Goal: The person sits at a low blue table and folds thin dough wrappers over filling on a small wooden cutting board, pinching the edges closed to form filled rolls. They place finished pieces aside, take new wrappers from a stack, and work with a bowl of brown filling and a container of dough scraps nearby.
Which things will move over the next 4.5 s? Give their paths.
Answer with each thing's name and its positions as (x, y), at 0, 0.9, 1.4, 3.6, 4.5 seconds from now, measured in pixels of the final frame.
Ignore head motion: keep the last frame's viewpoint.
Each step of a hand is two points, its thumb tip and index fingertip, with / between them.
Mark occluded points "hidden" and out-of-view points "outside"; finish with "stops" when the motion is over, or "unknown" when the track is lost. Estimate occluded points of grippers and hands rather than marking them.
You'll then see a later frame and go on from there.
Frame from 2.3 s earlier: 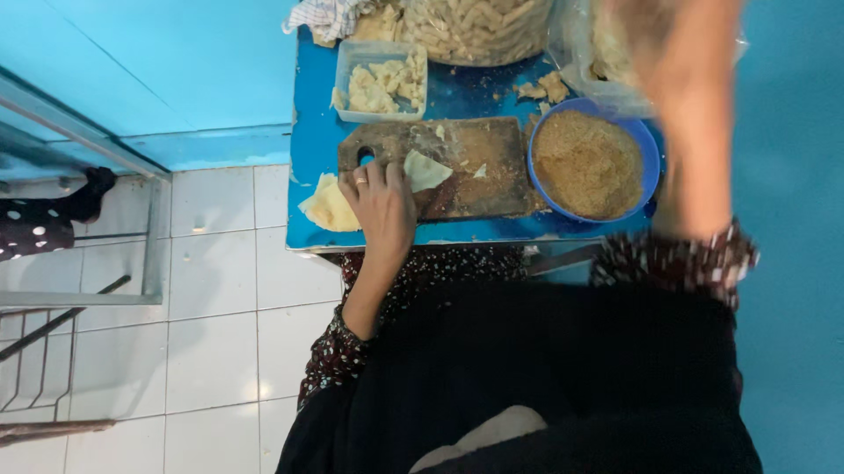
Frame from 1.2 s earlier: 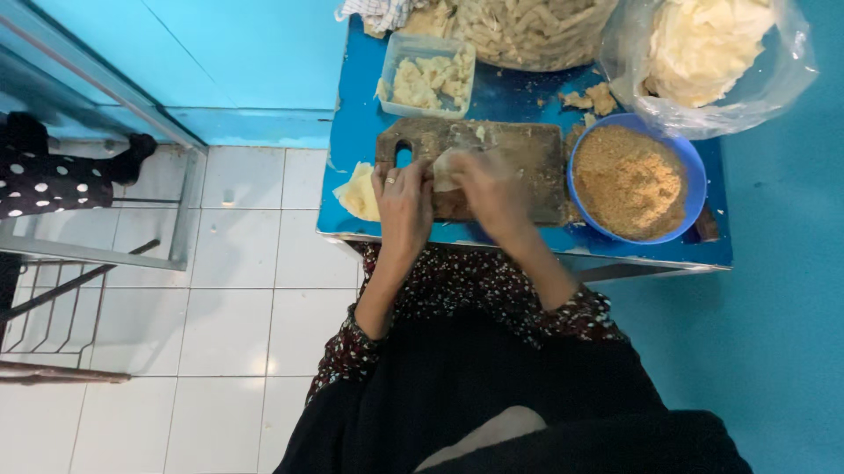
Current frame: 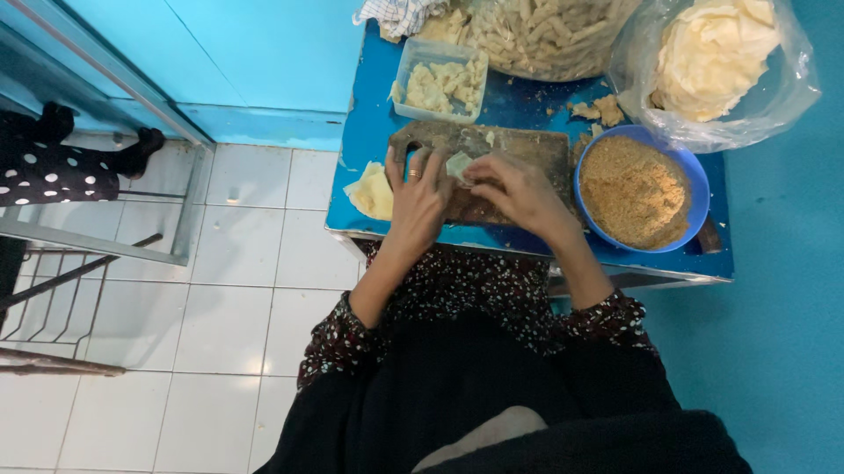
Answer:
thin pale dough wrapper: (371, 192) (371, 192) (371, 192) (375, 193) (420, 180)
left hand: (445, 188)/(444, 177) (451, 174)/(448, 167) (453, 170)/(451, 152) (361, 184)/(351, 174) (372, 183)/(358, 163)
right hand: (475, 192)/(474, 171) (462, 175)/(468, 167) (467, 185)/(474, 175) (524, 45)/(540, 7) (522, 153)/(521, 136)

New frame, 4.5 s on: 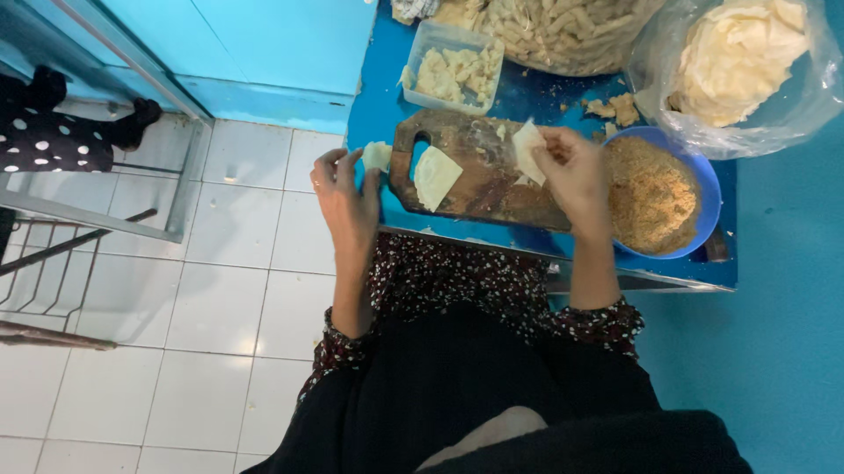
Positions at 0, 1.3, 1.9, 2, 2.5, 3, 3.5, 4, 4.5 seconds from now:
thin pale dough wrapper: (529, 150) (456, 181) (467, 185) (487, 176) (459, 176) (468, 179) stops
thin pale dough wrapper: (435, 176) (435, 176) (435, 176) (435, 176) (428, 167) (384, 165) (373, 172) stops
left hand: (376, 171)/(362, 149) (458, 197)/(459, 184) (459, 197)/(451, 149) (452, 191)/(439, 143) (417, 178)/(412, 173) (399, 187)/(402, 159) (471, 202)/(463, 191) (449, 194)/(445, 181) (441, 183)/(435, 180)
right hand: (531, 148)/(531, 130) (470, 200)/(475, 185) (487, 196)/(492, 181) (504, 175)/(505, 165) (477, 180)/(476, 173) (524, 163)/(500, 152) (477, 197)/(470, 156) (602, 183)/(601, 149) (573, 177)/(590, 160)

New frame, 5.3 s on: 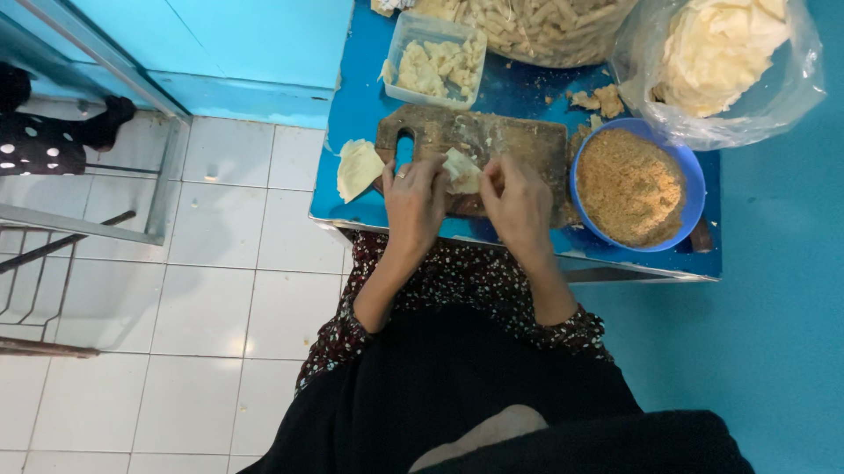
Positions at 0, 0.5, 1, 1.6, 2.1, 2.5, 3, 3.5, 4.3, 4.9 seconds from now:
thin pale dough wrapper: (460, 171) (455, 162) (455, 160) (452, 159) (453, 166) (451, 166) (453, 164) (452, 164) (448, 154) (488, 151)
left hand: (443, 175)/(442, 161) (445, 180)/(441, 173) (441, 174)/(439, 168) (440, 178)/(444, 170) (446, 180)/(446, 166) (445, 188)/(443, 171) (444, 173)/(444, 157) (440, 176)/(440, 164) (334, 176)/(320, 163) (361, 159)/(354, 156)
right hand: (479, 175)/(489, 172) (466, 178)/(470, 170) (460, 182)/(459, 170) (464, 180)/(458, 166) (462, 179)/(459, 168) (455, 180)/(460, 174) (457, 178)/(460, 170) (460, 169)/(462, 161) (461, 164)/(454, 151) (505, 147)/(486, 141)

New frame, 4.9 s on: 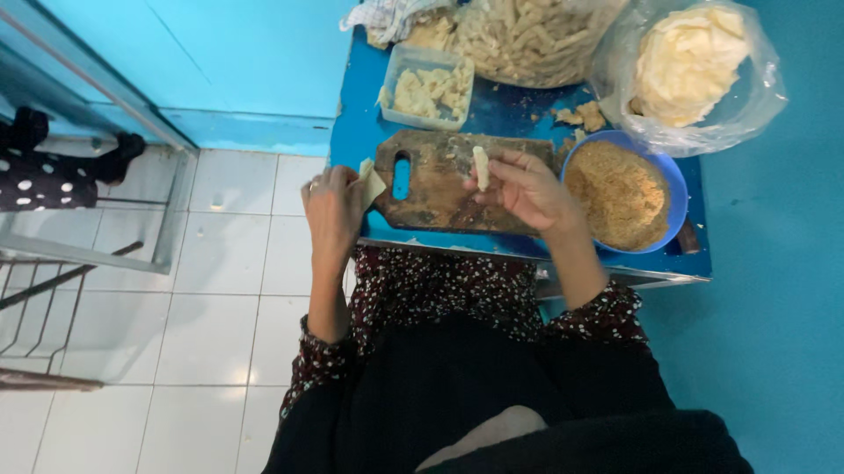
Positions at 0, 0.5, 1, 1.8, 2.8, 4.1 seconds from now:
thin pale dough wrapper: (481, 167) (486, 145) hidden hidden hidden hidden
thin pale dough wrapper: (369, 184) (383, 184) (426, 175) (479, 181) (446, 204) (439, 197)
ragged dough wrapper piece: hidden (367, 164) (417, 154) (342, 170) (348, 181) (348, 181)
left hand: (362, 179)/(354, 177) (375, 184)/(349, 149) (433, 176)/(404, 139) (366, 185)/(361, 163) (431, 203)/(436, 201) (440, 213)/(438, 205)
right hand: (497, 163)/(479, 158) (498, 154)/(493, 130) outside (503, 175)/(496, 160) (451, 201)/(449, 191) (454, 206)/(455, 198)

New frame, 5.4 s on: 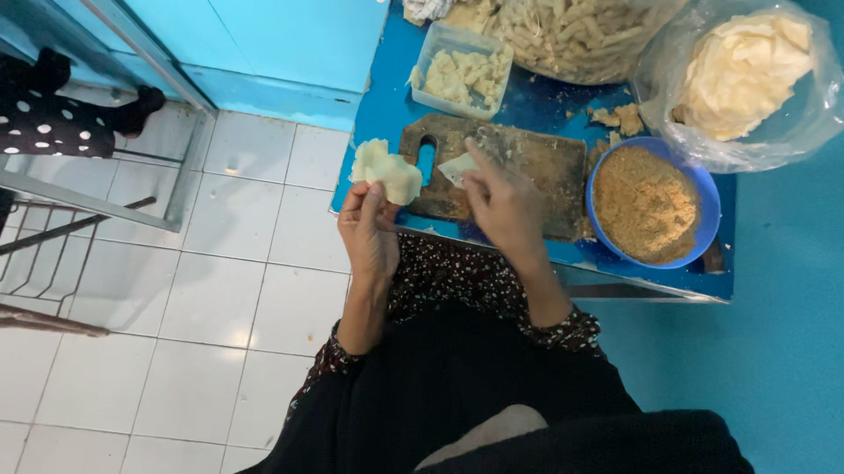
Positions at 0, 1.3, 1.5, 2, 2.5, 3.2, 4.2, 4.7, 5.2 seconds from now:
thin pale dough wrapper: (393, 175) (479, 180) (481, 180) (479, 179) (479, 178) (473, 178) (466, 172) (472, 177) (473, 174)
left hand: (374, 183)/(375, 183) (458, 185)/(464, 168) (462, 185)/(467, 167) (453, 190)/(461, 176) (462, 188)/(462, 180) (439, 181)/(454, 170) (444, 185)/(435, 175) (455, 184)/(451, 181) (460, 187)/(462, 174)
right hand: (466, 182)/(468, 146) (483, 116)/(486, 107) (483, 119)/(488, 105) (509, 159)/(490, 151) (512, 127)/(476, 103) (607, 199)/(611, 170) (464, 194)/(464, 174) (494, 198)/(508, 169) (493, 192)/(507, 166)

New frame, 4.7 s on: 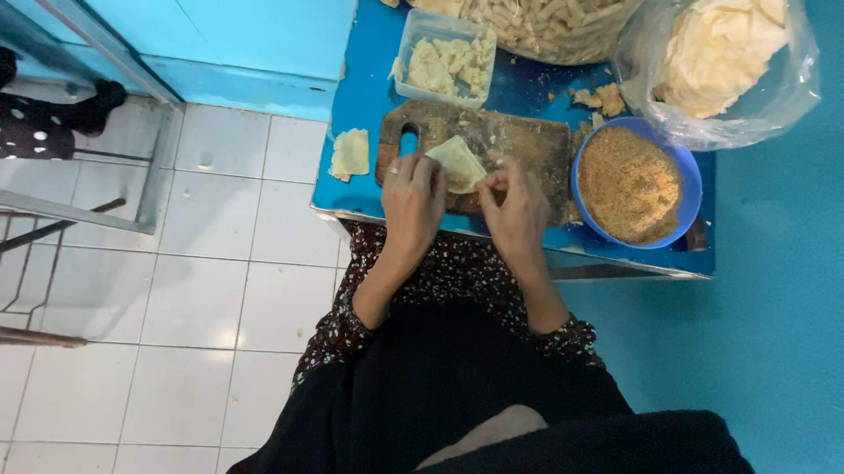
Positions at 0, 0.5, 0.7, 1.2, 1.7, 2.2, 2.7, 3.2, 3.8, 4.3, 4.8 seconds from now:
thin pale dough wrapper: (456, 165) (457, 161) (454, 160) (455, 158) (459, 155) (457, 155) (458, 152) (461, 148) (457, 145) (503, 130) hidden
left hand: (439, 172)/(435, 170) (445, 175)/(446, 162) (446, 178)/(447, 166) (442, 173)/(444, 166) (447, 165)/(445, 160) (447, 161)/(447, 152) (447, 160)/(444, 153) (455, 144)/(444, 134) (440, 176)/(434, 172) (439, 171)/(430, 162) (432, 160)/(426, 153)
right hand: (479, 185)/(492, 155) (478, 179)/(490, 152) (467, 179)/(474, 161) (459, 196)/(467, 180) (459, 172)/(473, 159) (465, 168)/(475, 159) (468, 167)/(479, 163) (472, 157)/(479, 150) (469, 150)/(467, 146) (516, 137)/(527, 131) (787, 15)/outside

